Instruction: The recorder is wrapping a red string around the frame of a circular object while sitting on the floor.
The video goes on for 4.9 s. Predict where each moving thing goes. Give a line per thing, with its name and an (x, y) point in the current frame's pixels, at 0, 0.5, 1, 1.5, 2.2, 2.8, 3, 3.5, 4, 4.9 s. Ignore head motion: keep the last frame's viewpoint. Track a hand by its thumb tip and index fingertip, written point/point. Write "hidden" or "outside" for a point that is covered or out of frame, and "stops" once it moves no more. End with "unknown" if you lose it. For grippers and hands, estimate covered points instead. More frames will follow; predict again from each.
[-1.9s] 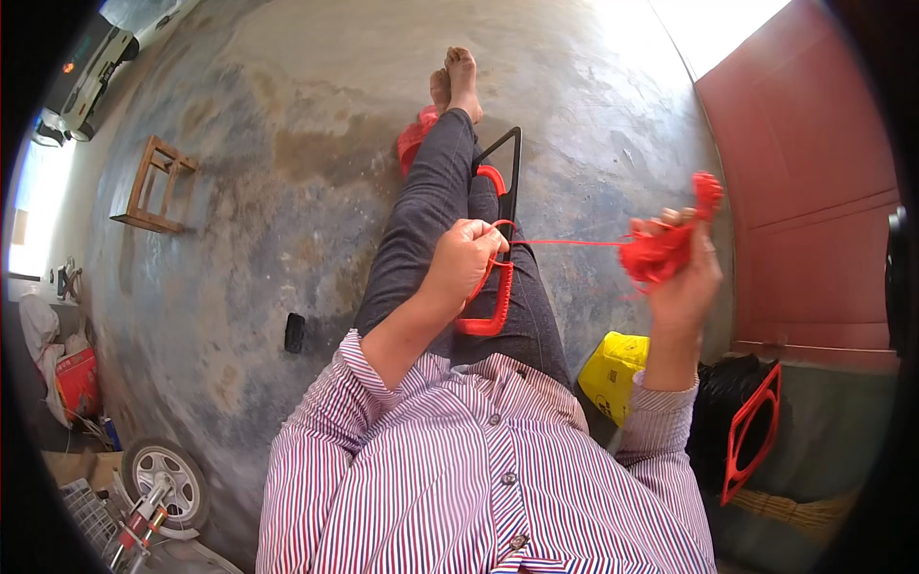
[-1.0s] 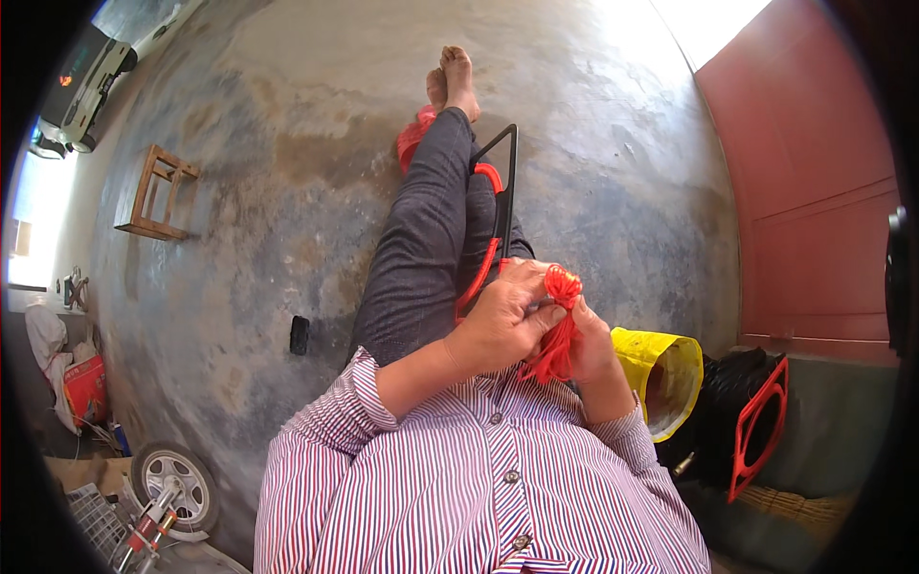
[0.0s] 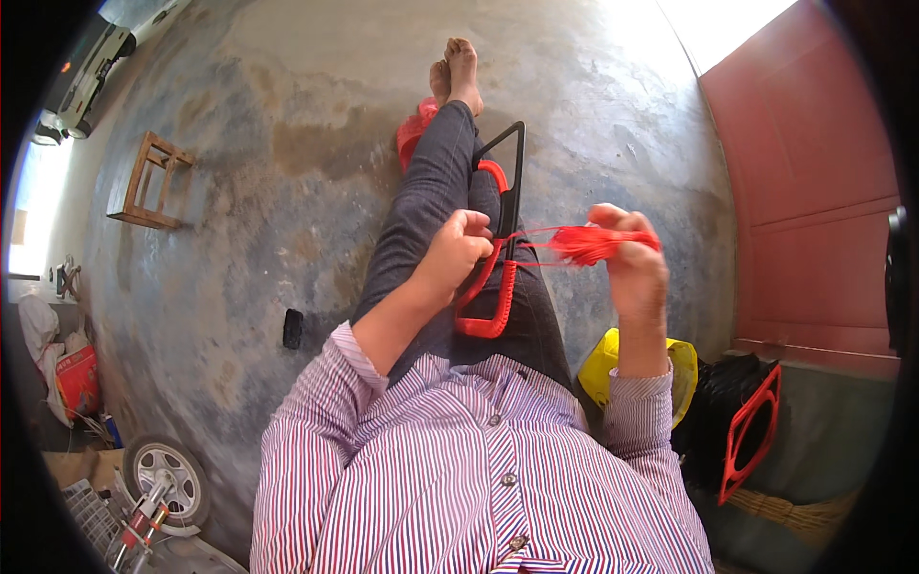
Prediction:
bundle of red string: (597, 243) (642, 272) (570, 293) (704, 254) (507, 277) (586, 242) (721, 251) (578, 261) (597, 284) (493, 213)
black frame partly wrapped in red: (505, 234) (512, 233) (511, 233) (508, 227) (503, 236) (509, 232) (510, 231) (510, 232) (514, 232) (481, 244)
left hand: (483, 244)/(483, 218) (506, 261)/(514, 243) (506, 260)/(514, 244) (549, 290)/(559, 255) (490, 255)/(486, 266) (494, 222)/(496, 235) (506, 232)/(503, 235) (501, 248)/(507, 232) (513, 244)/(508, 235) (485, 228)/(489, 206)
right hand: (615, 245)/(612, 235) (654, 236)/(656, 229) (553, 294)/(557, 282) (720, 215)/(721, 204) (517, 285)/(515, 270) (602, 233)/(596, 224) (754, 233)/(743, 222) (557, 251)/(556, 254) (593, 272)/(590, 266) (622, 238)/(588, 231)

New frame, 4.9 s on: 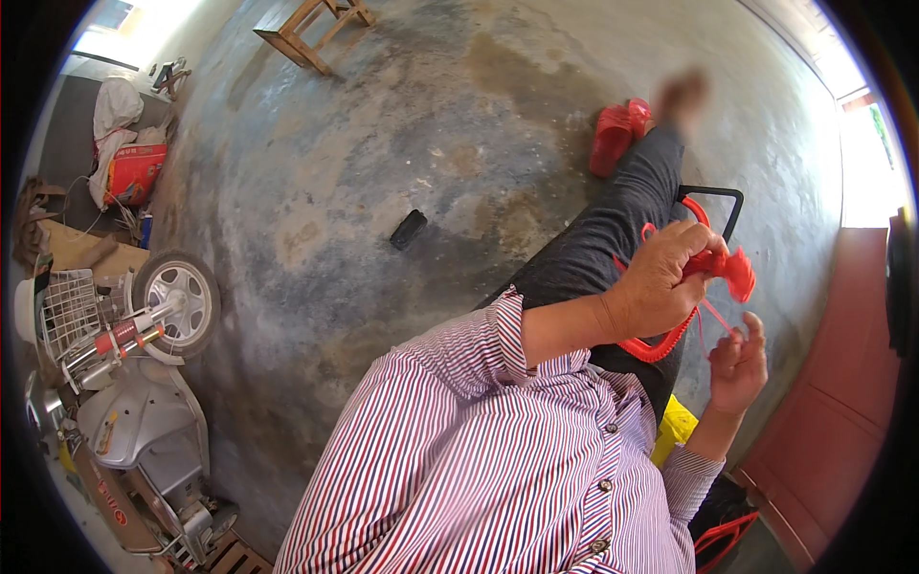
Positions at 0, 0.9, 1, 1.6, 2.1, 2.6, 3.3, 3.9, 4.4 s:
bundle of red string: (719, 267) (716, 308) (743, 319) (707, 343) (698, 325) (703, 327) (709, 329) stops
black frame partly wrapped in red: (695, 284) (698, 271) (698, 271) (701, 272) (704, 277) (709, 283) (715, 286) stops
left hand: (703, 272)/(722, 260) (672, 302)/(675, 286) (673, 294)/(676, 276) (536, 190)/(534, 185) (391, 222)/(389, 223) (406, 219)/(400, 220) (407, 208)/(396, 212) stops
right hand: (759, 339)/(741, 316) (729, 310)/(725, 299) (777, 329)/(771, 313) (724, 310)/(723, 305) (696, 304)/(697, 299) (699, 308)/(700, 310) (704, 313)/(706, 319) stops

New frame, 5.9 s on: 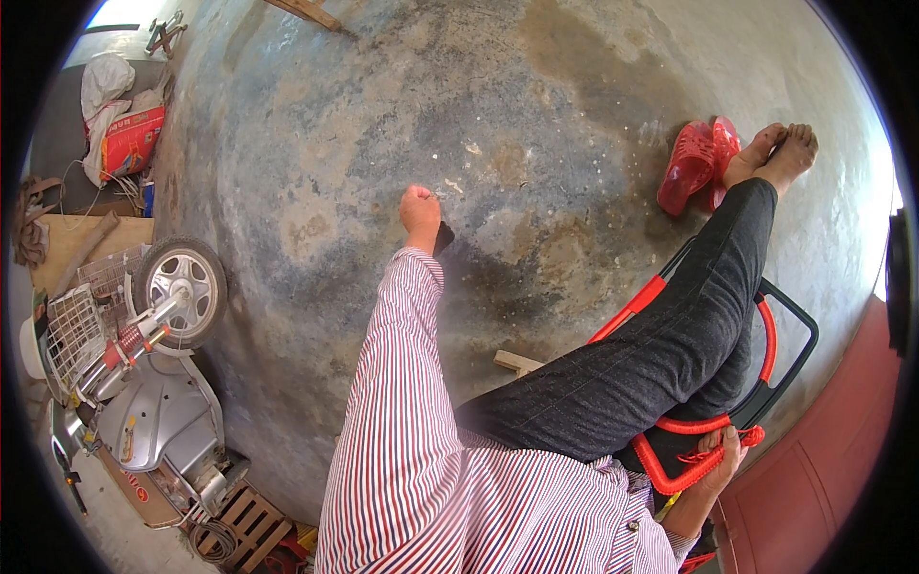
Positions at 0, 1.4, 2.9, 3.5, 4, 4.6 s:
black mobile phone: (441, 237) (444, 233) (423, 220) stops
left hand: (429, 198)/(426, 195) (444, 224)/(441, 224) (443, 233)/(437, 232) (451, 236)/(446, 237) stops

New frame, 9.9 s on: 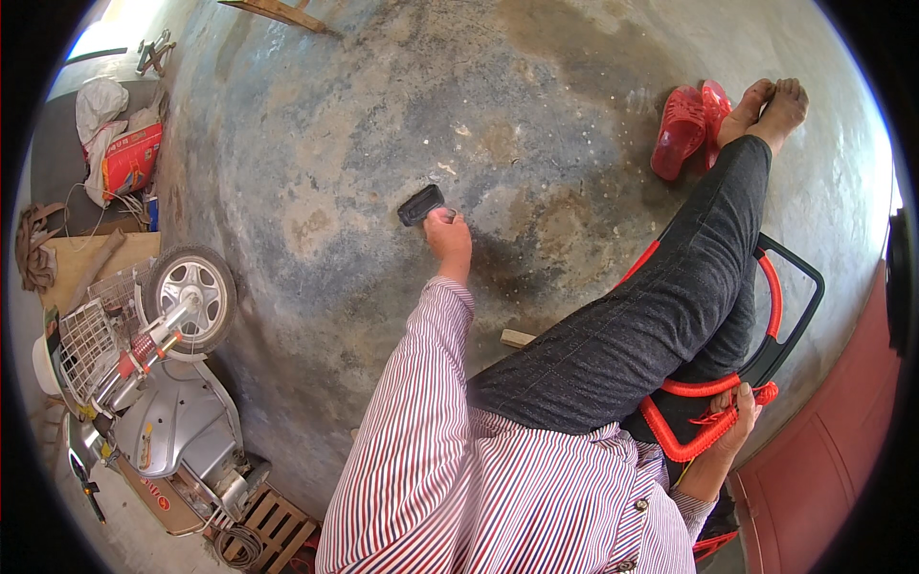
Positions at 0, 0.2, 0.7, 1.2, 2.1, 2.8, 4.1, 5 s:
left hand: (459, 215)/(446, 212) (448, 229)/(429, 227) (437, 268)/(432, 266) (427, 228)/(419, 214) (447, 215)/(441, 206) (453, 215)/(443, 207) (447, 224)/(445, 228) (443, 218)/(435, 218)
right hand: (745, 386)/(732, 398) (747, 384)/(735, 396) (744, 383)/(736, 391) (745, 381)/(734, 392) (753, 387)/(748, 384) stops

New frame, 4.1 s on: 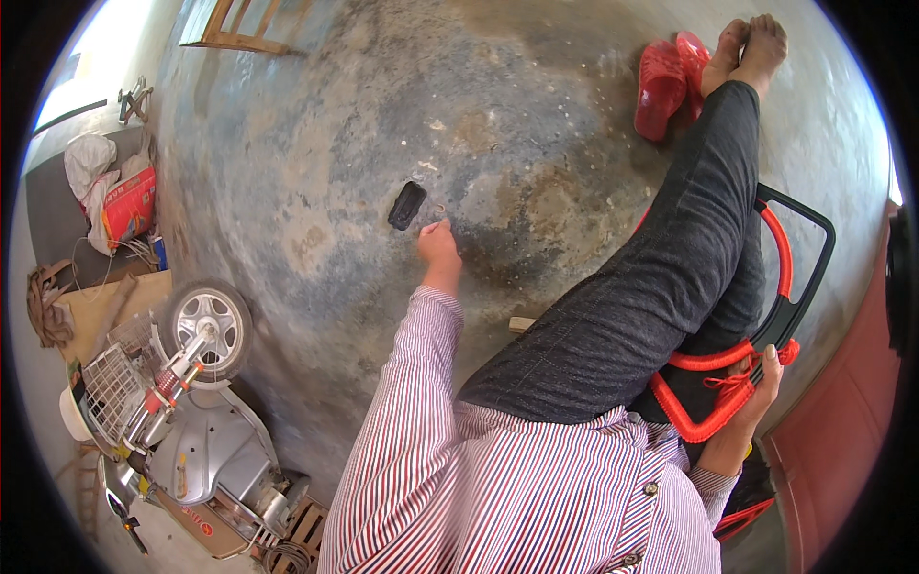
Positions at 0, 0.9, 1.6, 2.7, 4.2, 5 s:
left hand: (444, 218)/(443, 223) (438, 214)/(430, 214) (449, 204)/(437, 203) (443, 206)/(434, 206) (413, 188)/(408, 194) (402, 184)/(398, 193)

